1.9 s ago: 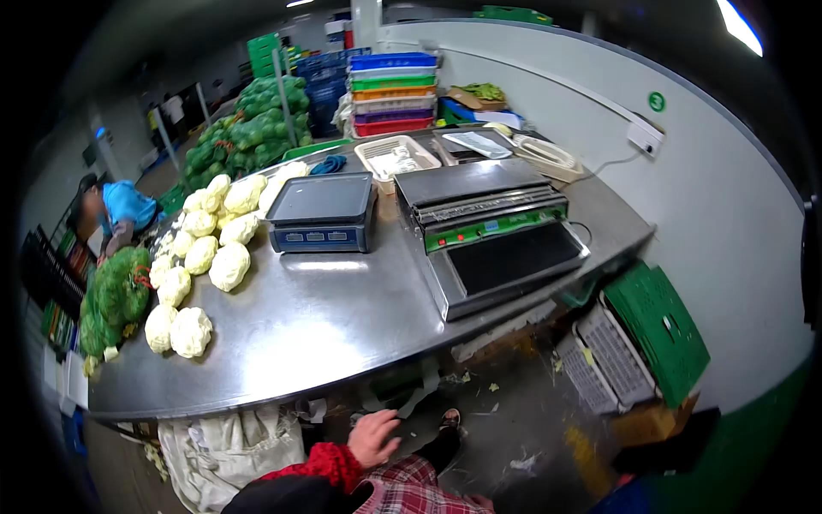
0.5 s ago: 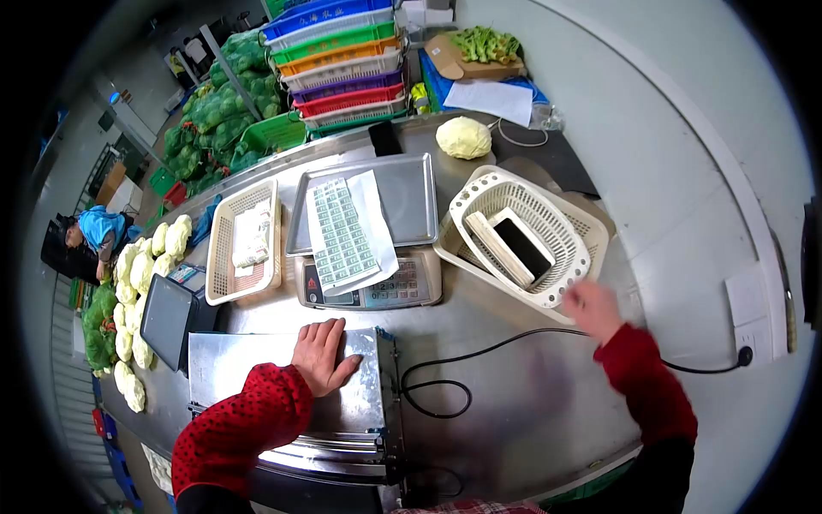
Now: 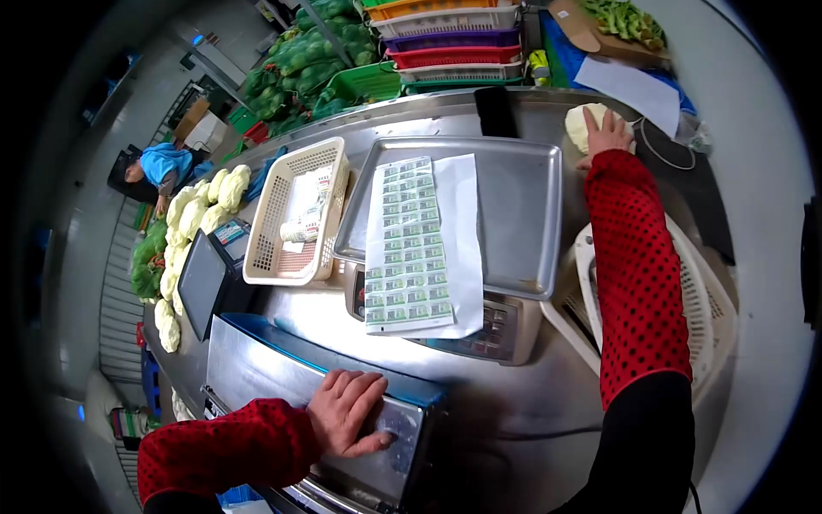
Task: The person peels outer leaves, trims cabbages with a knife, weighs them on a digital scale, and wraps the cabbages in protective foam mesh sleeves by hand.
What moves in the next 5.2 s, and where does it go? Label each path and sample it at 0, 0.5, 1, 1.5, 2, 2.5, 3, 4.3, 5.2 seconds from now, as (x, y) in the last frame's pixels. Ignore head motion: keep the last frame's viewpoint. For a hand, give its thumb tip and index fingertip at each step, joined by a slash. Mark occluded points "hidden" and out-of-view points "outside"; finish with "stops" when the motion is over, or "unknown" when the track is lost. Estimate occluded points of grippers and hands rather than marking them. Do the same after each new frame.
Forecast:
pale yellow cabbage: (595, 128) (583, 124) outside outside outside (137, 464) (118, 420) (126, 360) (132, 368)
left hand: (390, 437)/(382, 381) (378, 431)/(370, 382) (193, 493)/(222, 484) outside outside/(177, 503) (138, 467)/(143, 456) (117, 418)/(124, 406) (134, 355)/(135, 352) (137, 362)/(142, 362)
right hand: (587, 160)/(589, 106) (603, 108)/(599, 107) outside outside (186, 513)/(188, 503) (147, 459)/(150, 456) (129, 416)/(131, 415) (127, 338)/(133, 339) (131, 350)/(137, 347)

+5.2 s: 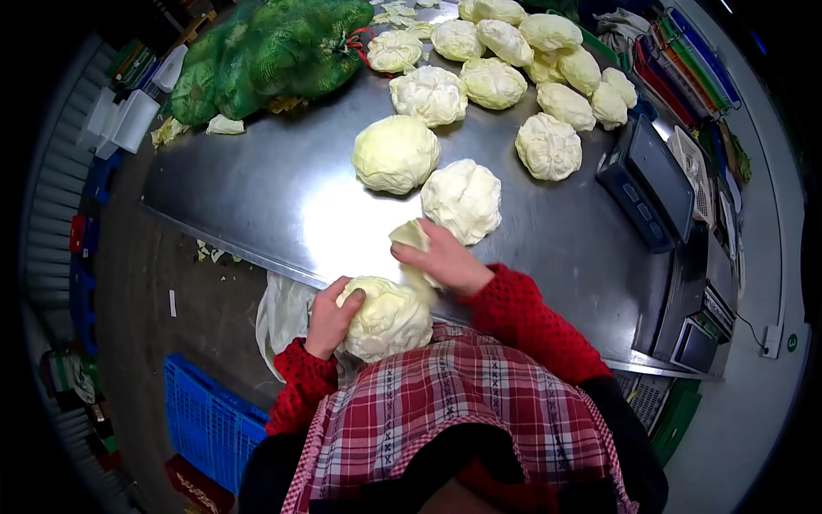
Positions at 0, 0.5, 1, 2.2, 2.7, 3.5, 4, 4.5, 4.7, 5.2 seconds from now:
pale yellow cabbage: (384, 319) (385, 322) (388, 319) (402, 306) (405, 304) (368, 293) (543, 281) (551, 284) stops
dark blue digital scale: (646, 184) (646, 184) (646, 184) (646, 184) (646, 184) (646, 184) (646, 184) (653, 182) (647, 187) (640, 214)
pale cabbage leaf: (411, 244) (323, 241) stops
left hand: (360, 289)/(366, 287) (348, 308)/(357, 290) (334, 282)/(353, 287) (362, 271)/(370, 283) (383, 279)/(369, 285) (317, 278)/(334, 266) (504, 274)/(501, 277) (547, 291)/(529, 285) (544, 287)/(530, 283) (606, 261)/(585, 242)
right hand: (395, 248)/(395, 236) (408, 332)/(402, 299) (408, 329)/(418, 296) (403, 306)/(409, 281) (409, 303)/(412, 277) (375, 283)/(363, 226) (565, 289)/(577, 262) (682, 216)/(681, 227) (665, 234)/(661, 242) (663, 190)/(671, 183)

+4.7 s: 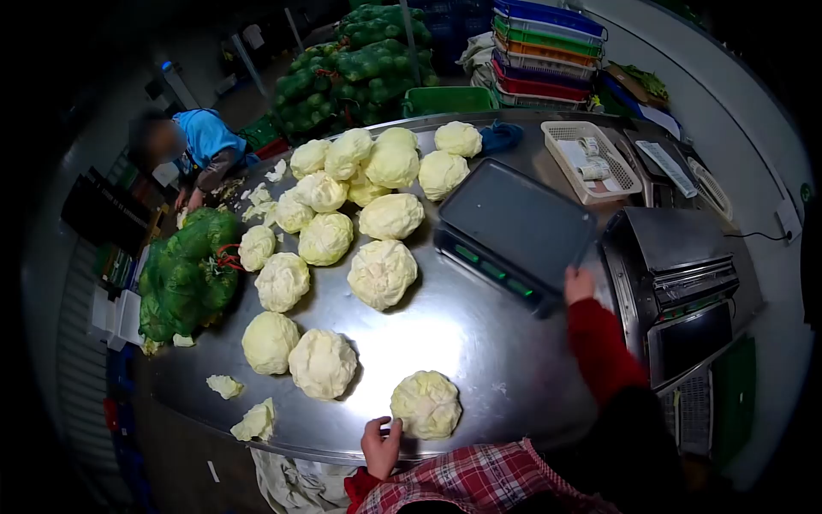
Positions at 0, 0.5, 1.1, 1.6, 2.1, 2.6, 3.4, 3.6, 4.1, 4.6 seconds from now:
dark blue digital scale: (515, 234) (476, 297) (501, 263) (501, 249) (504, 253) (501, 248) (522, 264) stops
pale yellow cabbage: (443, 175) (443, 175) (443, 175) (443, 175) (443, 175) (440, 179) (451, 208) (479, 217) (519, 226) (519, 226)
left hand: (398, 422)/(389, 420) (434, 381)/(417, 366) (457, 270)/(437, 258) (446, 226)/(432, 205) (444, 225)/(436, 220) (442, 227)/(437, 224) (453, 227)/(421, 210) (448, 312)/(428, 296) (359, 462)/(334, 457) (331, 440)/(315, 449)
right hand: (567, 266)/(572, 274) (484, 253)/(494, 233) (459, 165)/(469, 166) (442, 154)/(449, 151) (383, 173)/(379, 172) (443, 155)/(449, 163) (476, 188)/(467, 185) (497, 195)/(490, 194) (598, 208)/(600, 211) (427, 435)/(420, 414)

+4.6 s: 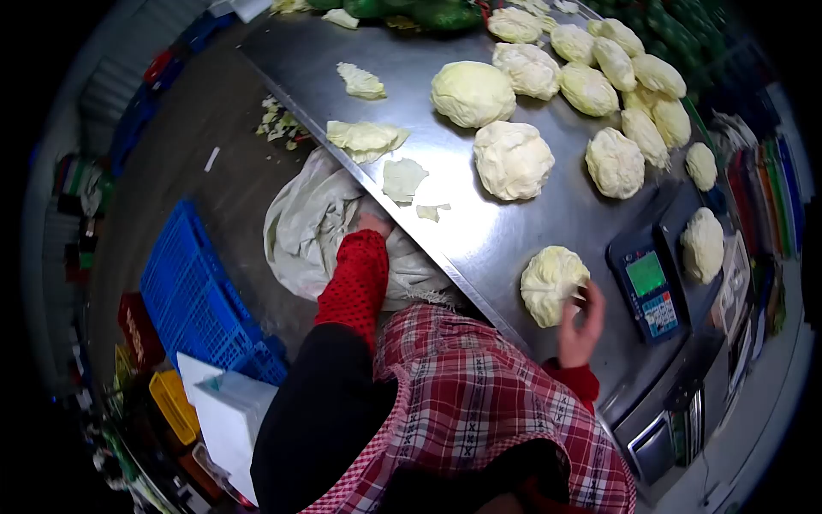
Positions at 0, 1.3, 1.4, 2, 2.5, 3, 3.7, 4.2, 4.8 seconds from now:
pale yellow cabbage: (554, 285) (554, 285) (554, 285) (554, 285) (546, 235) stops
pale yellow cabbage: (701, 244) (701, 244) (701, 244) (701, 244) (701, 244) (701, 244) (701, 244) (702, 290) (583, 359)
bundle of white foam mesh sleeves: hidden (419, 117) (416, 114) (397, 137) stops
white foam mesh sleeve: hidden (508, 225) (618, 244) (632, 375) (671, 407) (671, 387) (757, 292) (760, 313) (629, 366)
left hand: (394, 216)/(362, 211) (433, 132)/(399, 111) (432, 133)/(393, 107) (596, 304)/(600, 292) (557, 280)/(567, 272) (661, 306)/(651, 326) (737, 231)/(733, 215) (713, 244)/(711, 247) (572, 324)/(568, 322)
right hand: (569, 302)/(589, 280) (529, 196)/(540, 191) (612, 227)/(622, 226) (614, 296)/(617, 292) (645, 354)/(641, 349) (642, 385)/(643, 370) (727, 284)/(725, 285) (721, 304)/(716, 295) (607, 359)/(604, 352)

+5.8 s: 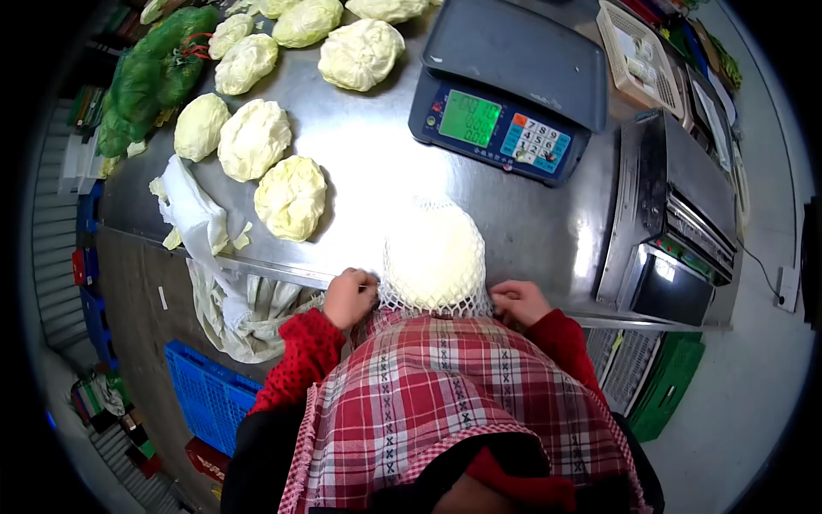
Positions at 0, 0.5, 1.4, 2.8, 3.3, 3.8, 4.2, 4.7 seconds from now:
dark blue digital scale: (509, 93) (509, 93) (483, 81) (483, 74) stops
pale yellow cabbage: (434, 257) (517, 246) (602, 214) stops
pale yellow cabbage: (254, 139) (254, 139) (248, 84) (469, 40) (469, 40) (469, 40) (469, 40) (495, 48)
white foam mesh sleeve: (434, 261) (506, 250) (602, 214) stops
white foam mesh sleeve: hidden hidden hidden (360, 212) (482, 244) (526, 239) (452, 6) (508, 33)
left hand: (375, 282)/(370, 274) (418, 230)/(396, 197) (224, 109)/(235, 101) (318, 101)/(327, 77) (444, 110)/(440, 124) (477, 231)/(486, 237) outside/(390, 5) outside/(452, 7)
right hand: (496, 290)/(491, 286) (557, 253)/(559, 235) (550, 52)/(580, 57) (338, 110)/(334, 73) (481, 119)/(482, 126) (583, 176)/(533, 163) outside (587, 33)/(571, 24)

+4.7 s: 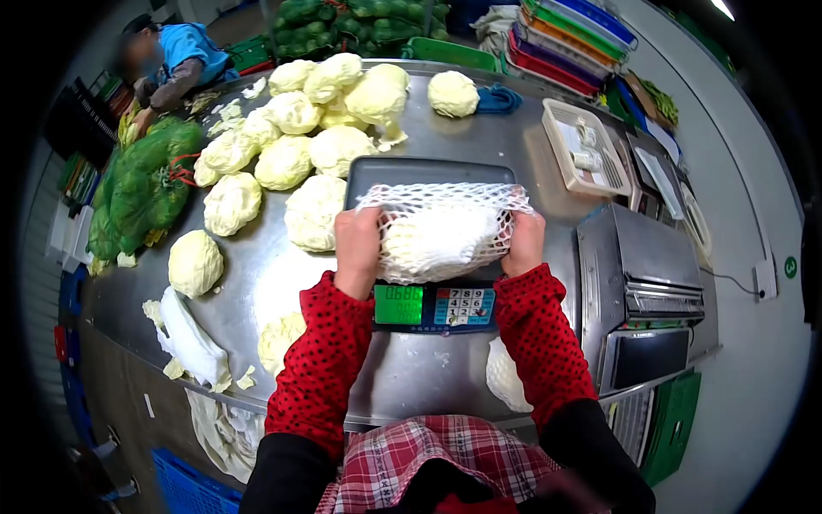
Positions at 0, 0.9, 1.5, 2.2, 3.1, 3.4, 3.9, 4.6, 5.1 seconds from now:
pale yellow cabbage: (434, 242) (418, 207) (407, 207) (400, 228) (415, 234) (415, 225) (419, 234) (551, 300) (574, 293)
white foam mesh sleeve: (443, 227) (419, 198) (407, 204) (400, 225) (421, 234) (418, 227) (419, 235) (550, 300) (574, 293)
left hand: (377, 201)/(394, 213) (361, 219)/(373, 210) (374, 243)/(360, 247) (354, 222)/(350, 223) (415, 267)/(401, 238) (416, 250)/(387, 216) (382, 244)/(362, 214) (297, 208)/(299, 214) (300, 215)/(298, 219)
right hand: (515, 200)/(501, 194) (475, 213)/(467, 209) (467, 227)/(469, 235) (415, 236)/(427, 222) (471, 223)/(467, 228) (458, 242)/(462, 220) (457, 213)/(453, 217) (576, 302)/(577, 302) (493, 220)/(514, 198)

